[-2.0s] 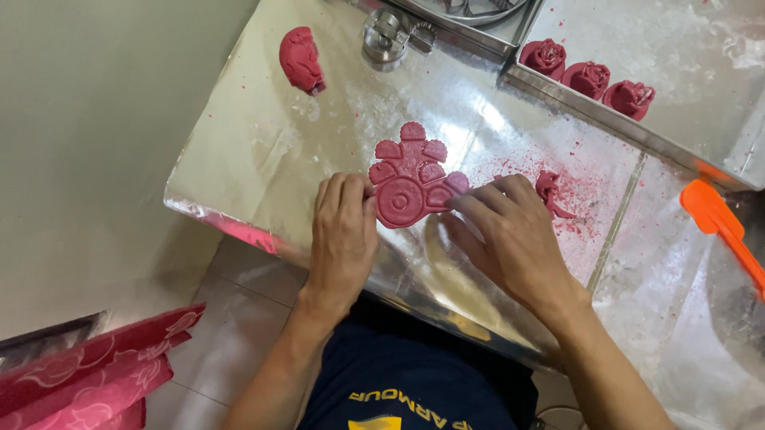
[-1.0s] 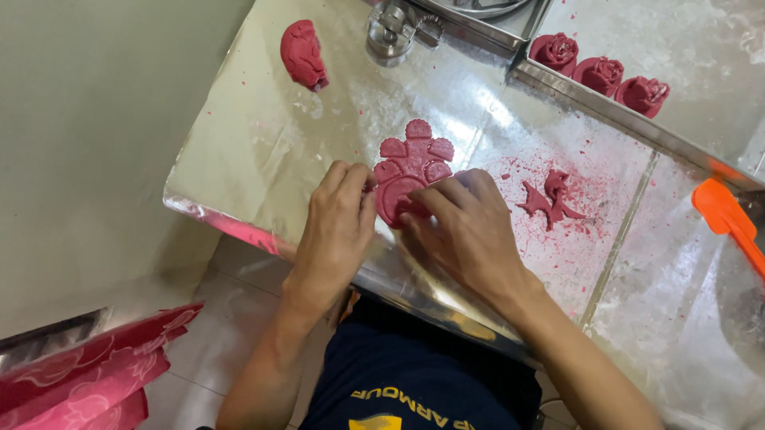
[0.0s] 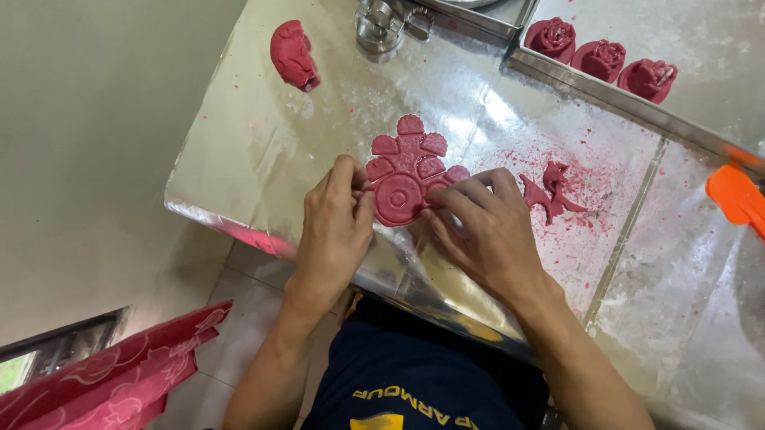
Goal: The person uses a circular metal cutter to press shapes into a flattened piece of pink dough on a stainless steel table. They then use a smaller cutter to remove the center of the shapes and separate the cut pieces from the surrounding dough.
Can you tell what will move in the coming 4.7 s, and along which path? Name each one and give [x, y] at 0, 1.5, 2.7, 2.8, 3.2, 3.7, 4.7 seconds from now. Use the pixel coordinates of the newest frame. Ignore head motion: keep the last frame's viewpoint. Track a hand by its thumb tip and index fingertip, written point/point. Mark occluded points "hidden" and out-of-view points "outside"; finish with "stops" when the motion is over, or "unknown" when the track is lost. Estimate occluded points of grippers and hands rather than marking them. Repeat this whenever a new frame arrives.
scalloped pink dough petal: [410, 124] [410, 124] [410, 124] [410, 124] hidden hidden [460, 95]
scalloped pink dough petal: [434, 143] [434, 143] [434, 143] [434, 143] [434, 143] [457, 128] [506, 96]
left hand: [369, 194]/[364, 184] [397, 195]/[393, 178] [366, 160]/[403, 130] [364, 153]/[404, 126] [443, 95]/[470, 73] [408, 139]/[423, 132] [419, 119]/[436, 111]
right hand: [425, 209]/[427, 203] [389, 227]/[401, 189] [503, 183]/[507, 175] [502, 184]/[507, 175] [514, 180]/[517, 172] [453, 158]/[439, 131] [530, 130]/[523, 120]

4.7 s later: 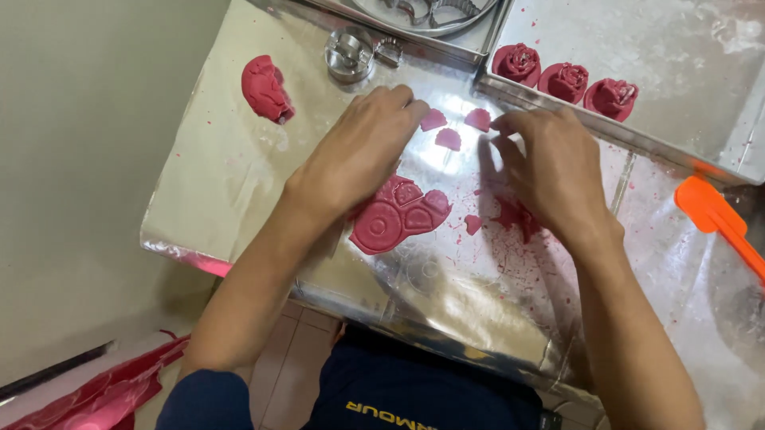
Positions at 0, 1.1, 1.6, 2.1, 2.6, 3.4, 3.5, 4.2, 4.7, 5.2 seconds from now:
scalloped pink dough petal: [436, 201] [486, 159] [465, 136] stops
scalloped pink dough petal: hidden hidden hidden hidden hidden hidden hidden [385, 175] [432, 147] [432, 147]
scalloped pink dough petal: [408, 192] [408, 192] [408, 192] [408, 192] [408, 192] [408, 192] [408, 192] [408, 192] [410, 185] [411, 177]
left hand: [395, 144]/[410, 136] [383, 185]/[404, 176] [413, 174]/[452, 157] [531, 168]/[551, 158] [352, 202]/[386, 183] [342, 206]/[370, 188] [337, 207]/[374, 184] [361, 179]/[376, 177] [387, 196]/[412, 194] [402, 197]/[403, 201]
right hand: [504, 150]/[496, 141] [492, 162]/[484, 157] [490, 140]/[484, 134] [552, 143]/[545, 149] [455, 222]/[451, 198] [433, 229]/[435, 216] [432, 229]/[437, 218] [437, 226]/[443, 226] [446, 230]/[451, 225] [510, 268]/[507, 253]

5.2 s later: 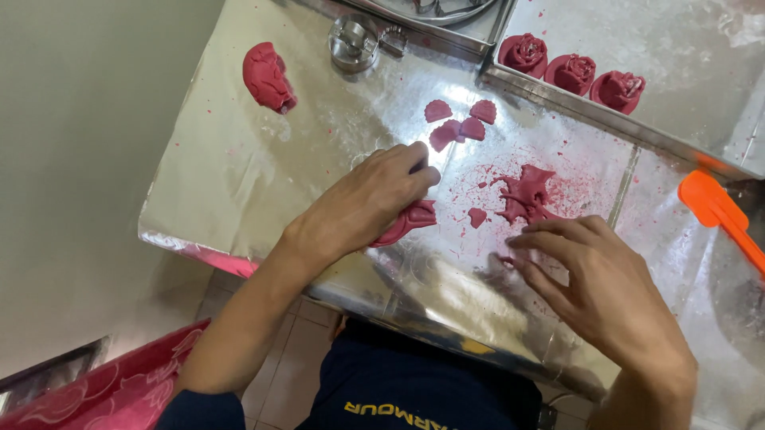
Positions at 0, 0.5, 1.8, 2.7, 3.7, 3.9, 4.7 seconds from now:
scalloped pink dough petal: [418, 170] [443, 129] stops
scalloped pink dough petal: [421, 214] [421, 214] [421, 214] [408, 219] [409, 141] stops
left hand: [409, 189]/[411, 194] [376, 161]/[400, 158] [413, 222]/[411, 211] [382, 230]/[387, 210] [402, 250]/[401, 239] [366, 249]/[363, 243] [350, 245]/[352, 223]
right hand: [518, 262]/[514, 246] [414, 217]/[418, 196] [456, 244]/[461, 227] [419, 217]/[429, 215] [415, 264]/[417, 243] [400, 261]/[406, 237] [361, 307]/[384, 247]

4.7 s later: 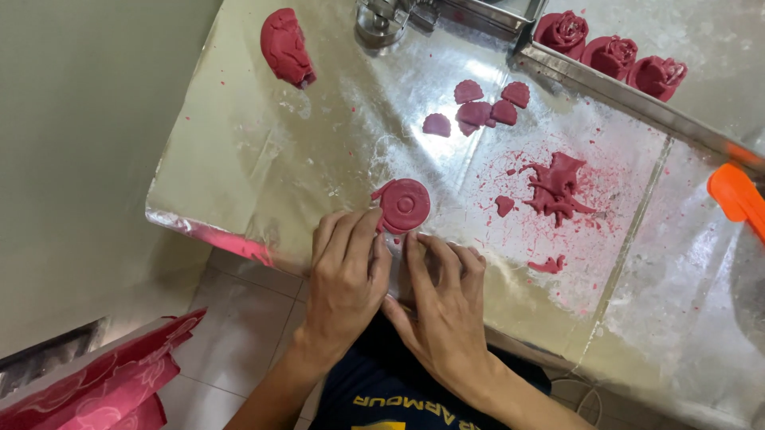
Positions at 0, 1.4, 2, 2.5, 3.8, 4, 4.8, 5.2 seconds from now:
left hand: [377, 233]/[380, 210] [394, 247]/[391, 231] [447, 261]/[456, 251] [360, 211]/[395, 169] [385, 183]/[400, 166] [396, 166]/[403, 155] [361, 211]/[412, 168] [388, 214]/[429, 188]
right hand: [382, 297]/[409, 236] [384, 293]/[408, 238] [439, 286]/[455, 236] [451, 271]/[457, 235] [481, 268]/[481, 243] [494, 265]/[495, 255] [515, 265]/[516, 237] [507, 258]/[516, 232]

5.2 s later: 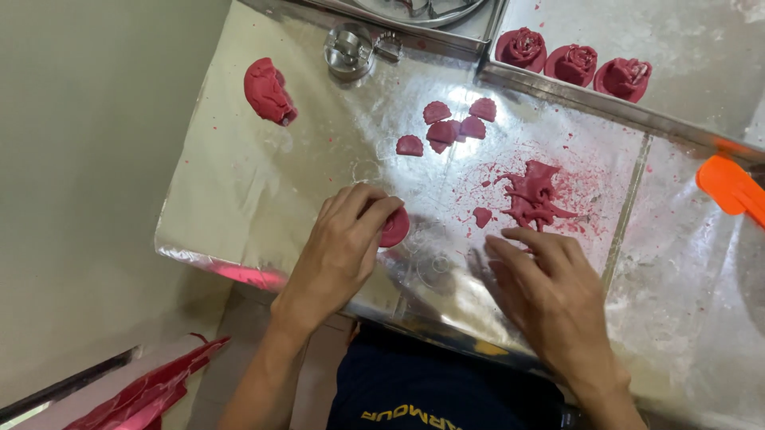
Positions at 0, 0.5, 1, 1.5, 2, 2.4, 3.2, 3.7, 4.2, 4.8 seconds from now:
round pink dough ring: [391, 225] [404, 241] [354, 151] stops
pink dough scraps: [533, 195] [533, 195] [533, 195] [533, 195] [533, 195] [540, 198] [561, 219] [542, 206] [540, 220] [526, 222]
left hand: [366, 231]/[401, 204] [397, 224]/[405, 201] [359, 147]/[360, 130] [331, 149]/[347, 131] [463, 235]/[485, 203] [486, 230]/[530, 219] [546, 239]/[602, 180] [523, 218]/[561, 180] [519, 243]/[567, 191] [514, 231]/[555, 196]
right hand: [485, 267]/[490, 241] [411, 248]/[399, 216] [392, 234]/[383, 204] [389, 244]/[398, 239] [558, 271]/[550, 230] [544, 260]/[548, 244] [558, 239]/[571, 207] [553, 271]/[558, 182] [549, 250]/[551, 193] [531, 234]/[530, 212]

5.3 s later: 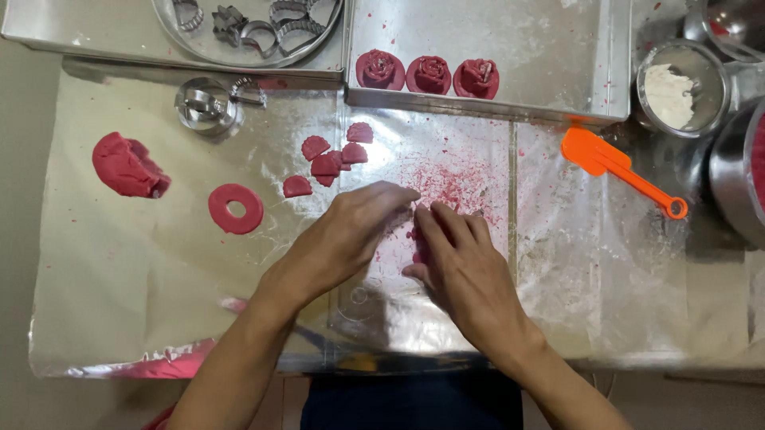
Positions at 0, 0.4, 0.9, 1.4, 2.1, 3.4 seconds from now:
pink dough scraps: [421, 242] [413, 238] [433, 238] [455, 237] [475, 242] [363, 209]
left hand: [391, 219]/[418, 196] [386, 216]/[407, 198] [366, 196]/[387, 185] [379, 205]/[398, 194] [392, 219]/[410, 209] [389, 189]/[404, 181]
right hand: [403, 272]/[419, 211] [414, 241]/[416, 234] [411, 249]/[402, 235] [435, 241]/[432, 225] [458, 243]/[452, 228] [467, 254]/[452, 241]

